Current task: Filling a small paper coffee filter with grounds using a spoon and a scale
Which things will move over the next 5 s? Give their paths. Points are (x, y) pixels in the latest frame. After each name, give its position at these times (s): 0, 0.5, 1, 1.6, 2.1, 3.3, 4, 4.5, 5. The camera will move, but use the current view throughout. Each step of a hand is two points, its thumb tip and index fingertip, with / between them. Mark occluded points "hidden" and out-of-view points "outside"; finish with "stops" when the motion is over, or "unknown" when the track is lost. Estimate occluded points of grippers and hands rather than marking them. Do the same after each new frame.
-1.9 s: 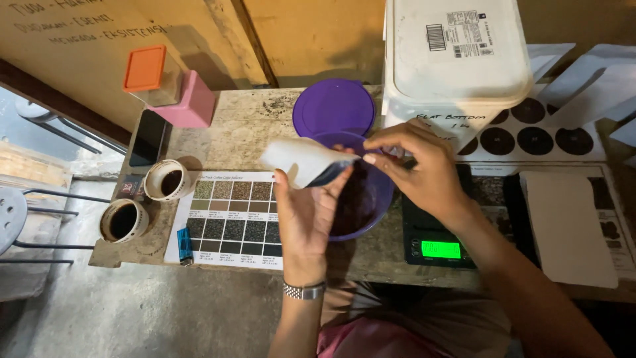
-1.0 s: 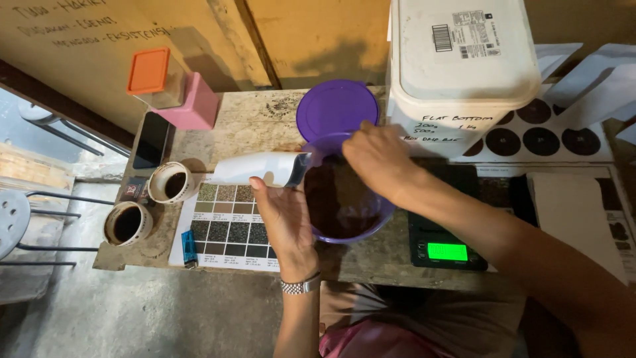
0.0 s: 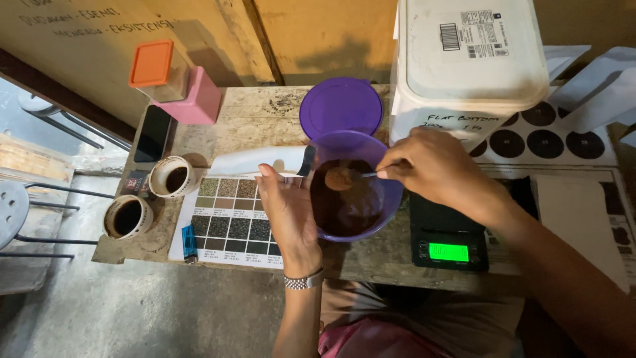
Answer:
white paper coffee pouch: (263, 162) (286, 162) (295, 162) (305, 164) (289, 173) (265, 183) (288, 179) (304, 181) (271, 194)
metal spoon: (372, 175) (393, 163) (394, 172) (366, 164) (371, 153) (371, 180) (385, 177) (360, 177) (394, 170)
left hand: (262, 167)/(269, 152) (285, 171)/(297, 157) (300, 173)/(309, 154) (311, 178)/(313, 150) (290, 185)/(293, 159) (272, 185)/(270, 172) (300, 194)/(286, 164) (308, 195)/(309, 169) (275, 209)/(263, 177)
right hand: (386, 170)/(380, 175) (407, 167)/(402, 158) (409, 176)/(404, 168) (366, 177)/(366, 167) (386, 165)/(386, 147) (376, 180)/(381, 180) (398, 179)/(398, 168) (372, 178)/(364, 177) (398, 176)/(401, 166)

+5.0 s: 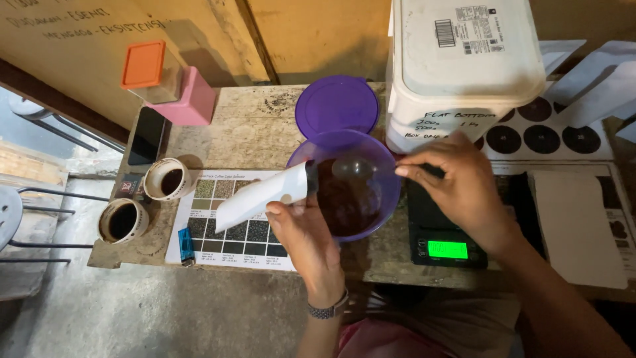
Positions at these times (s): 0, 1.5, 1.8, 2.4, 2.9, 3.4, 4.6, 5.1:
white paper coffee pouch: (266, 195) (351, 175) (346, 176) (360, 171) (464, 157) (496, 176) (481, 174) (479, 175)
metal spoon: (392, 168) hidden hidden hidden hidden (362, 185) stops
left hand: (271, 211)/(259, 177) (337, 174)/(338, 170) (312, 170)/(313, 166) (335, 166)/(332, 164) (435, 155)/(430, 152) (471, 163)/(469, 160) (446, 179)/(441, 156) (439, 178)/(435, 157)
right hand: (396, 174)/(398, 164) (372, 162)/(371, 156) (382, 150)/(383, 144) (388, 155)/(394, 149) (507, 145)/(518, 143) (540, 170)/(549, 164) (517, 193)/(520, 172) (507, 200)/(503, 180)

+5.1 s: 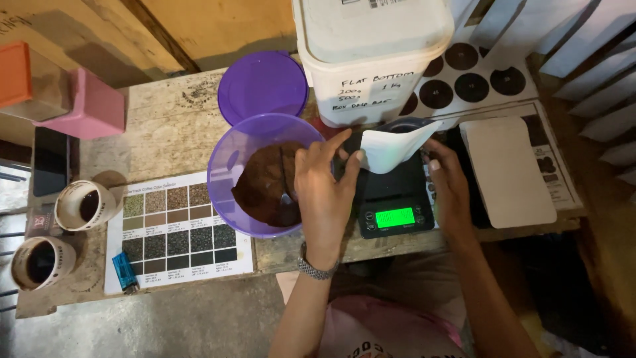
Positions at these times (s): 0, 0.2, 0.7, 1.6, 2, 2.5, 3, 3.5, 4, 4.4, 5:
white paper coffee pouch: (396, 145) (395, 147) (393, 146) (365, 145) (223, 167) (234, 172) (225, 175) (185, 179) (179, 193) (189, 188) (191, 190)
left hand: (358, 154)/(349, 133) (359, 154)/(349, 133) (358, 152)/(349, 131) (313, 148)/(314, 142) (186, 173)/(193, 170) (187, 201)/(218, 222) (171, 211)/(269, 171) (149, 195)/(193, 159) (144, 211)/(182, 171) (161, 205)/(194, 166) (158, 208)/(188, 168)
right hand: (434, 163)/(430, 142) (433, 163)/(428, 143) (431, 166)/(426, 143) (411, 118)/(430, 105) (240, 154)/(247, 148) (255, 135)/(260, 131) (256, 145)/(260, 137) (249, 167)/(244, 154) (261, 179)/(265, 174) (262, 183)/(263, 177) (263, 188)/(268, 180)

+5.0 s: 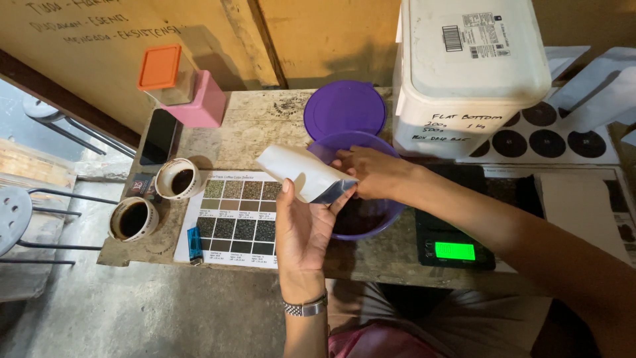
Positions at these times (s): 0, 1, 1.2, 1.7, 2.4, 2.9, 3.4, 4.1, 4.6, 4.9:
white paper coffee pouch: (306, 174) (297, 176) (298, 175) (299, 173) (295, 172) (295, 170) (307, 168) (297, 167) (284, 169) (295, 167)
metal spoon: hidden hidden hidden hidden (392, 162) (389, 160) (363, 167) (394, 156) (401, 170) (414, 159)
left hand: (281, 181)/(305, 156) (279, 184)/(302, 158) (281, 185)/(303, 160) (284, 181)/(307, 157) (294, 179)/(301, 165) (295, 177)/(296, 164) (313, 174)/(307, 156) (301, 171)/(296, 155) (283, 175)/(288, 159) (292, 174)/(295, 155)
right hand: (343, 191)/(351, 184) (368, 188)/(369, 183) (363, 198)/(363, 191) (354, 192)/(358, 187) (376, 170)/(372, 153) (391, 160)/(396, 154) (357, 169)/(360, 162) (398, 158)/(402, 150) (402, 174)/(403, 169) (420, 166)/(424, 160)

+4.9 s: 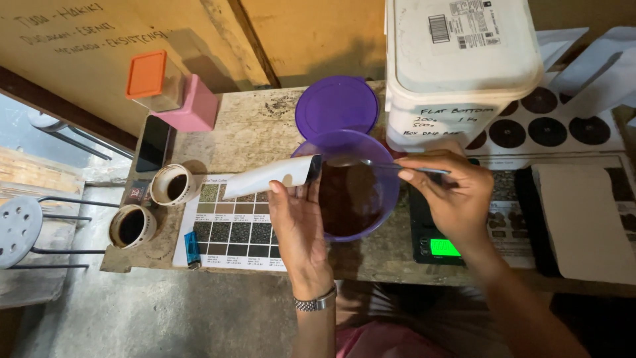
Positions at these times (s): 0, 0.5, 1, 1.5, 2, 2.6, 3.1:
white paper coffee pouch: (274, 176) (303, 175) (273, 173) (279, 173) (300, 173) (321, 179) (342, 158)
metal spoon: (392, 166) (352, 179) (379, 163) (383, 186) (385, 192) (380, 197) (376, 201)
left hand: (270, 184)/(277, 163) (311, 185)/(311, 158) (273, 184)/(280, 165) (272, 178)/(287, 157) (289, 185)/(313, 164) (294, 190)/(324, 158) (331, 178)/(346, 185)
right hand: (399, 171)/(403, 165) (348, 184)/(352, 171) (389, 161)/(390, 154) (379, 187)/(374, 181) (374, 197)/(379, 188) (372, 184)/(374, 170) (379, 142)/(383, 140)

